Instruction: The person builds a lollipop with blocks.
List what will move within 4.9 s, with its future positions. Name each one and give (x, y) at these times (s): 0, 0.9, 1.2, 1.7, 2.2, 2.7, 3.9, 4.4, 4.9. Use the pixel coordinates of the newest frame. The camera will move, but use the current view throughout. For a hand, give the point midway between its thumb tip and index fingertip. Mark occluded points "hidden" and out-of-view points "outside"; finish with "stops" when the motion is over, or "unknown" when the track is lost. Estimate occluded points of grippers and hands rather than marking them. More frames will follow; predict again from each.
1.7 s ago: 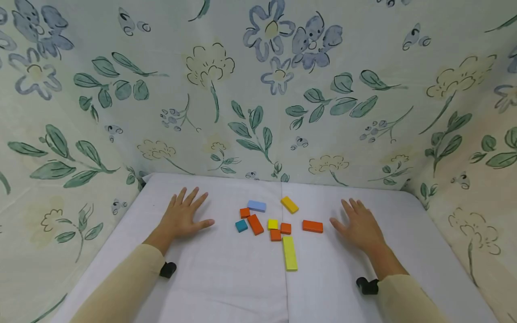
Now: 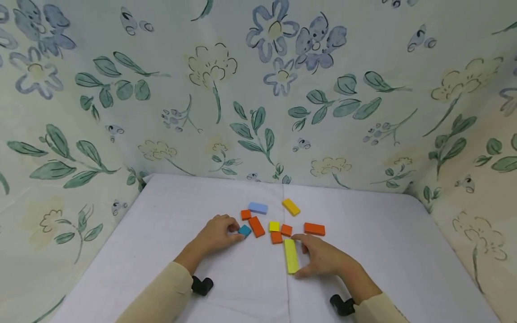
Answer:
teal square block: (245, 231) (261, 251) (266, 243) (268, 237) stops
long lemon-yellow block: (292, 256) (291, 257) (291, 257) (290, 257) (288, 261) (270, 262) (269, 257) stops
left hand: (244, 236) (262, 252) (268, 246) (269, 238) (269, 235) (270, 234) (270, 234) (270, 234) (275, 243)
right hand: (295, 258) (295, 259) (295, 260) (294, 258) (291, 263) (274, 265) stops

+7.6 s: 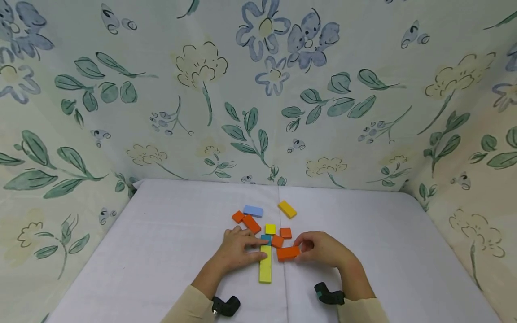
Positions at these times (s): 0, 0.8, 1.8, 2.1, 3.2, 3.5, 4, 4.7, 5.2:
orange rectangular block: (288, 253) (282, 234) (266, 232) stops
orange square block: (277, 241) (274, 223) (273, 221) (273, 221) (270, 222) (266, 222) (262, 222) stops
orange square block: (285, 233) (286, 223) (285, 220) (285, 220) hidden hidden hidden hidden (284, 221)
yellow square block: (270, 229) (268, 214) (268, 212) (268, 212) (268, 212) (265, 213) stops
right hand: (300, 254) (293, 238) (279, 236) (278, 237) (278, 221) (273, 222) (269, 222) (274, 216) (292, 220)

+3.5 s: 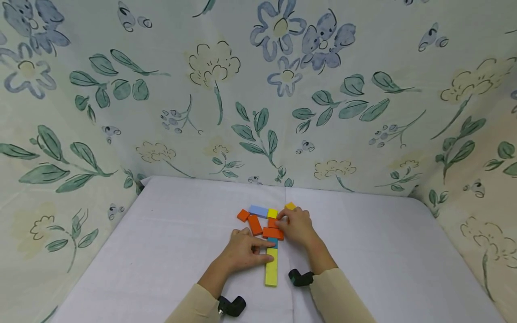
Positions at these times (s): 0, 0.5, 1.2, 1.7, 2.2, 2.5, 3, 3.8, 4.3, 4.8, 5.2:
orange square block: hidden hidden hidden (291, 223) (290, 223) (288, 222) (278, 223) stops
right hand: (280, 223) (276, 223) (281, 218) (299, 221) (297, 224) (296, 223) (285, 225) (287, 222) (302, 211) (295, 213) (295, 217)

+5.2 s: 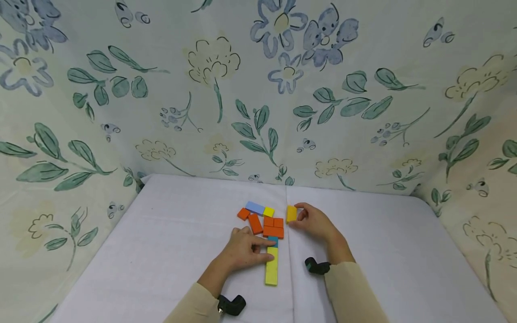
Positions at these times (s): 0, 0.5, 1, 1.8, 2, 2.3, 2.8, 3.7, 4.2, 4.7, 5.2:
left hand: (280, 252) (280, 252) (280, 251) (280, 251) (277, 244) (262, 226) (258, 223) (261, 220) stops

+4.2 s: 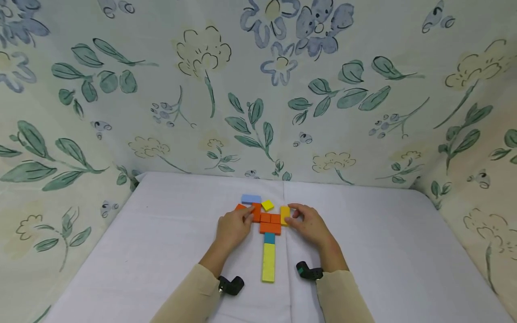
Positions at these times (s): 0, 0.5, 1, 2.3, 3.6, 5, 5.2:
orange square block: (240, 208) (240, 208) (240, 208) (242, 212) (261, 216) (275, 210) (276, 210)
left hand: (258, 212) (258, 213) (258, 213) (245, 215) (264, 217) (279, 209) (278, 209)

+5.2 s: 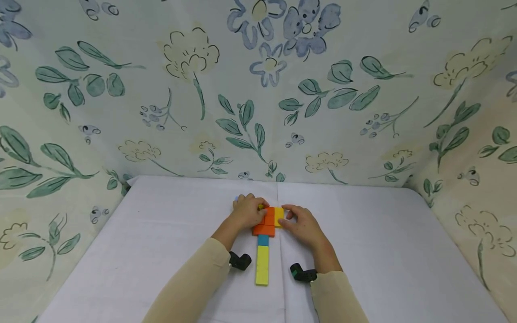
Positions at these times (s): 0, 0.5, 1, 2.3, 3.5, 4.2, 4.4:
yellow square block: (261, 206) (262, 203) (261, 200) (255, 195) (260, 210) stops
left hand: (271, 210) (269, 206) (265, 201) (256, 195) (261, 209) (248, 217) (248, 217)

